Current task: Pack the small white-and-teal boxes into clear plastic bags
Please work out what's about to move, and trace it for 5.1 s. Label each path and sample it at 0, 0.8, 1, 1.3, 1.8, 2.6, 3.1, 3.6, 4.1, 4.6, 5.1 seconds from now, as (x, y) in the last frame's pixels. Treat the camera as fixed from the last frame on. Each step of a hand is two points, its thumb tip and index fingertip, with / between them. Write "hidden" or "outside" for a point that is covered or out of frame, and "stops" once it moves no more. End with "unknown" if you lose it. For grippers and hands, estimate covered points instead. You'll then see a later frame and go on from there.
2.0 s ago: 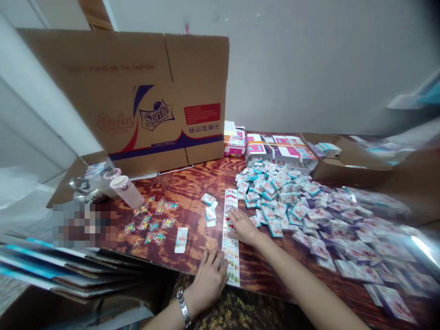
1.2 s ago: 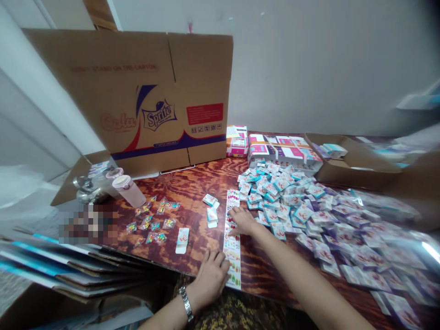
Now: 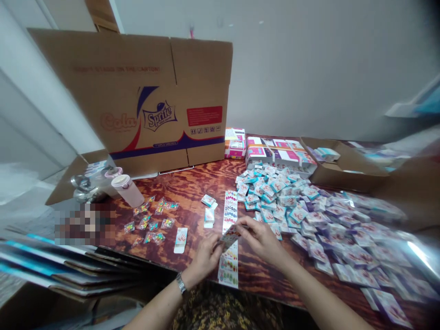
small white-and-teal box: (181, 240) (181, 240) (181, 240) (181, 240) (181, 240) (181, 240) (181, 239) (196, 233) (205, 232) (210, 232) (212, 233)
colorful nail sticker sheet: (230, 237) (223, 246) (222, 249) (218, 251) (212, 242) (172, 204) (178, 203) (203, 227) (216, 230) stops
small clear packet of colorful candy: (173, 205) (173, 205) (173, 205) (173, 205) (173, 205) (169, 204) (176, 203) (199, 227) (212, 231) hidden hidden
left hand: (225, 245)/(227, 245) (223, 246)/(226, 235) (226, 250)/(223, 242) (218, 249)/(216, 245) (192, 242)/(195, 239) (173, 230)/(173, 220) (181, 240)/(189, 232) (190, 240)/(194, 229) (195, 239)/(203, 224) (206, 239)/(210, 222) (208, 238)/(215, 224)
right hand: (239, 227)/(235, 229) (225, 240)/(223, 235) (225, 244)/(222, 242) (225, 256)/(219, 255) (212, 241)/(211, 244) (174, 206)/(172, 206) (183, 203)/(179, 203) (205, 224)/(205, 229) (216, 230)/(218, 235) (218, 231)/(221, 236) (214, 231)/(219, 230)

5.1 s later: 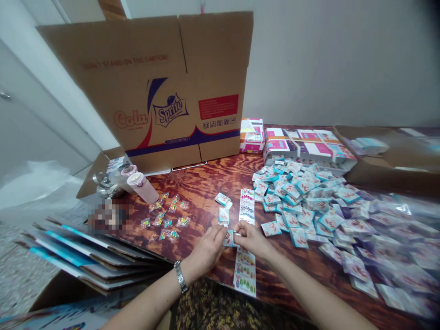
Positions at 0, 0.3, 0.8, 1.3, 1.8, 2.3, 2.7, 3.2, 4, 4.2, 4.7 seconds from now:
small white-and-teal box: (228, 238) (227, 237) (231, 242) (234, 237) (232, 237) (226, 238) (227, 239) (227, 238) (233, 234) (259, 204) hidden
left hand: (223, 243)/(231, 228) (221, 242)/(229, 227) (227, 246)/(234, 230) (226, 249)/(235, 235) (225, 247)/(233, 233) (222, 247)/(226, 226) (223, 247)/(227, 226) (227, 245)/(227, 223) (230, 242)/(231, 217) (239, 252)/(238, 227) (240, 272)/(245, 256)
right hand: (230, 236)/(235, 235) (235, 235)/(235, 231) (235, 239)/(230, 234) (235, 238)/(231, 226) (233, 237)/(233, 223) (229, 236)/(226, 233) (230, 236)/(227, 235) (233, 241)/(229, 231) (235, 238)/(231, 221) (265, 203)/(265, 195) (247, 236)/(244, 218)

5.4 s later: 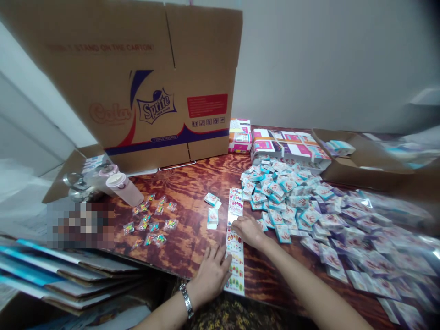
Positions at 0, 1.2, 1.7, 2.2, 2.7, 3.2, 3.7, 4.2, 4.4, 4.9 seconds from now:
colorful nail sticker sheet: (235, 228) (219, 250) (218, 251) (218, 247) (223, 250) (221, 249) (217, 249) stops
left hand: (229, 273)/(233, 256) (218, 238)/(220, 234) (219, 240)/(222, 240) (226, 250)/(227, 242) (223, 248)/(227, 240) (222, 249)/(221, 245) (218, 247)/(218, 240) (224, 245)/(223, 237) (222, 244)/(221, 236) (219, 247)/(219, 254)
right hand: (233, 226)/(235, 230) (224, 254)/(223, 261) (225, 247)/(224, 254) (224, 242)/(224, 239) (224, 246)/(221, 240) (228, 249)/(222, 248) (228, 252)/(219, 251) (222, 247)/(225, 222) (225, 242)/(221, 233) (224, 246)/(222, 251)

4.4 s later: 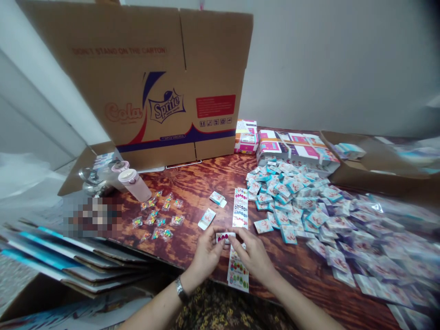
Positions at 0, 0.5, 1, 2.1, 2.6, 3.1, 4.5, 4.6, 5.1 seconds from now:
colorful nail sticker sheet: (225, 238) (226, 241) (226, 248) (224, 252) (222, 251) (220, 245) (214, 243) stops
small clear packet of colorful candy: (167, 233) (167, 233) (167, 233) (167, 233) (181, 234) (196, 241) (210, 250) (211, 248) (216, 241)
left hand: (229, 239)/(228, 231) (226, 242)/(225, 249) (225, 245)/(230, 250) (196, 239)/(198, 230) (202, 248)/(203, 235) (200, 248)/(203, 237) (208, 273)/(216, 260) (208, 273)/(216, 260) (206, 232)/(215, 225)
right hand: (232, 238)/(228, 229) (231, 241)/(229, 246) (229, 244)/(229, 251) (227, 248)/(224, 252) (226, 248)/(223, 250) (222, 242)/(221, 245) (219, 251)/(214, 246) (219, 253)/(214, 250) (217, 249)/(215, 250)

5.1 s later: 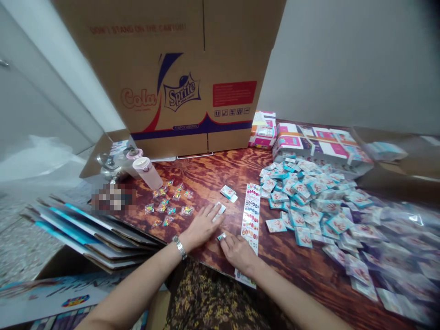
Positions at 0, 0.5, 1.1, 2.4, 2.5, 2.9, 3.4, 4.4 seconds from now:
small white-and-teal box: (219, 212) (214, 222) (218, 228) (230, 240) (230, 240) (236, 240) (233, 237) (228, 239)
colorful nail sticker sheet: (221, 237) (234, 230) (234, 233) (235, 244) hidden hidden hidden hidden
small clear packet of colorful candy: (227, 237) (233, 230) (231, 232) hidden hidden hidden hidden hidden
left hand: (215, 225)/(225, 220) (216, 220)/(222, 214) (213, 230)/(219, 222) (223, 248)/(233, 231) (223, 248)/(233, 231) (225, 253)/(236, 235) (227, 249)/(236, 235) (225, 250)/(229, 230)
right hand: (226, 243)/(223, 244) (241, 234)/(235, 232) (238, 234)/(232, 231) (233, 244)/(234, 247) (233, 243)/(233, 244) (235, 242)/(235, 234) (238, 246)/(233, 234) (233, 239)/(230, 236)

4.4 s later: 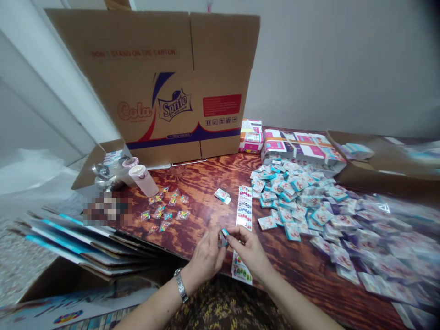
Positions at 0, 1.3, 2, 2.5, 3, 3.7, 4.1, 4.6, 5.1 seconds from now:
colorful nail sticker sheet: hidden hidden (244, 222) (244, 222) (244, 222) (244, 220) (236, 213) (239, 225) (239, 238)
left hand: (220, 247)/(224, 227) (223, 245)/(226, 223) (225, 241)/(226, 219) (244, 267)/(246, 247) (240, 262)/(243, 244) (237, 242)/(235, 222) (236, 235)/(232, 212) (235, 232)/(234, 235) (235, 232)/(233, 236)
right hand: (227, 235)/(224, 233) (230, 237)/(228, 229) (231, 240)/(226, 224) (244, 220)/(245, 206) (243, 222)/(241, 219) (244, 218)/(242, 214) (244, 218)/(241, 218) (250, 218)/(243, 217) (240, 230)/(239, 232)

